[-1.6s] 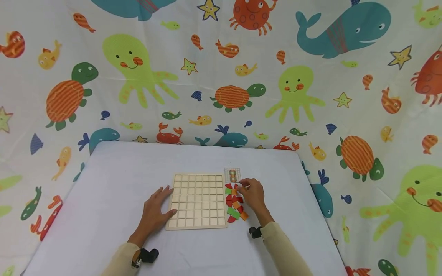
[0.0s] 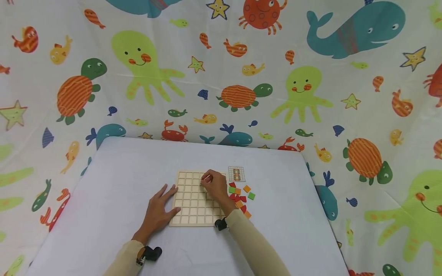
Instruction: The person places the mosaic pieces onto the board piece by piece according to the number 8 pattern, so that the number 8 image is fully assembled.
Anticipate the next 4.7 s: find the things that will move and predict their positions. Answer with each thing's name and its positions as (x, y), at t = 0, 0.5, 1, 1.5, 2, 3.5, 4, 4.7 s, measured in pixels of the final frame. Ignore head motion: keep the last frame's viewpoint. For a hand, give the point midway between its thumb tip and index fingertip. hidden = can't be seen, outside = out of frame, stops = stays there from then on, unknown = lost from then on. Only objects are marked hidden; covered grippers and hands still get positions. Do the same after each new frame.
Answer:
red quarter-circle tile: (203, 179) (197, 179) (194, 183) stops
orange square tile: (247, 189) (247, 189) (247, 189) (247, 189) (247, 189) (247, 188) (236, 182) (207, 182)
right hand: (198, 181) (191, 181) (190, 180) (192, 182) (196, 180) (243, 189) (231, 181) (203, 180)

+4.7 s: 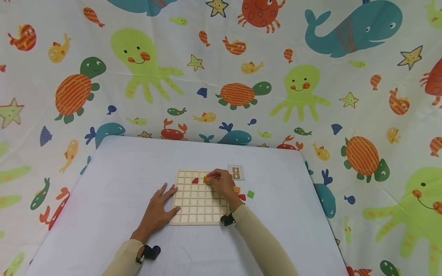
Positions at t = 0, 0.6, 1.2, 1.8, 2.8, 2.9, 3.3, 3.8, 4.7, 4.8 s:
red quarter-circle tile: (231, 183) (231, 183) (231, 183) (231, 183) (211, 179) (210, 180) stops
right hand: (203, 179) (197, 181) (215, 181) (228, 184) (208, 181) (207, 182) (205, 182) (204, 181) (241, 185) (245, 187)

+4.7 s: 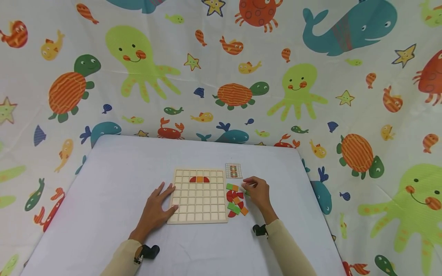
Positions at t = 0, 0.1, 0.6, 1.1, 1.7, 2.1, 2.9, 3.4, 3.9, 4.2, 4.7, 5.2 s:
green square tile: (248, 192) (248, 192) (248, 192) (244, 188) (222, 182) (209, 182) (192, 185) stops
green square tile: (229, 186) (229, 186) (229, 186) (229, 186) (229, 186) (229, 186) (229, 186) (229, 186) (229, 186) (229, 186) (228, 183) (209, 185)
right hand: (239, 183) (242, 185) (247, 193) (243, 188) (221, 183) (207, 182) (191, 185) (193, 187) (220, 186) (226, 187) (225, 184) (207, 185)

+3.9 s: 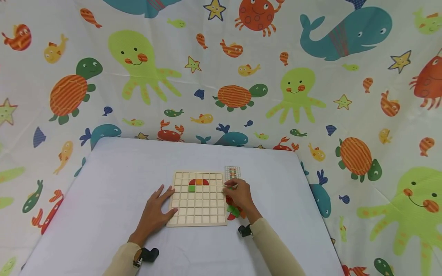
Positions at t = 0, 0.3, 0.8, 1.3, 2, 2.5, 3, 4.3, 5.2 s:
green square tile: (229, 189) (228, 188) (227, 186) (209, 187) stops
red quarter-circle tile: (229, 196) (229, 196) (229, 196) (229, 196) (229, 196) (229, 196) (229, 195) (192, 197) (192, 195)
right hand: (219, 188) (225, 190) (225, 186) (207, 188) (203, 190) (222, 186) (224, 197) (189, 196) (187, 196)

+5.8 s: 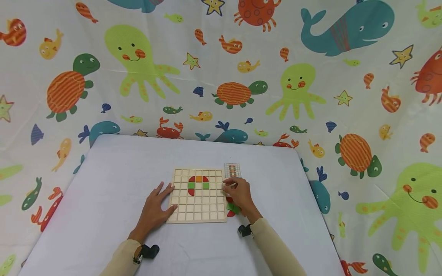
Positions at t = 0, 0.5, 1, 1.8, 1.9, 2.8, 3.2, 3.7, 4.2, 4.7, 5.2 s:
orange square tile: (233, 188) (233, 188) (221, 186) (199, 191) stops
red quarter-circle tile: (239, 194) (239, 194) (239, 194) (239, 194) (239, 194) (239, 194) (238, 193) (233, 188) (212, 188) (206, 192) (205, 192)
right hand: (218, 186) (229, 189) (217, 186) (194, 191) (194, 192) (236, 190) (236, 194) (230, 189) (207, 188) (201, 191) (201, 191)

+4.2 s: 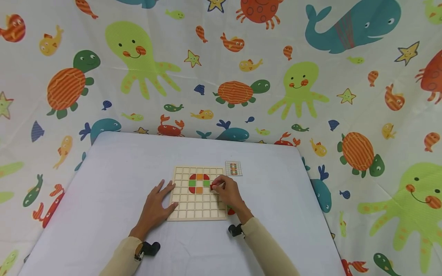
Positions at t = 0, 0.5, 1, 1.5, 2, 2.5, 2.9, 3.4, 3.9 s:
red quarter-circle tile: (229, 198) (229, 198) (229, 198) (229, 198) (230, 197) (233, 196) (232, 192) (212, 193) (196, 195)
right hand: (208, 186) (202, 189) (202, 189) (224, 182) (224, 198) (227, 200) (226, 194) (207, 192) (193, 193)

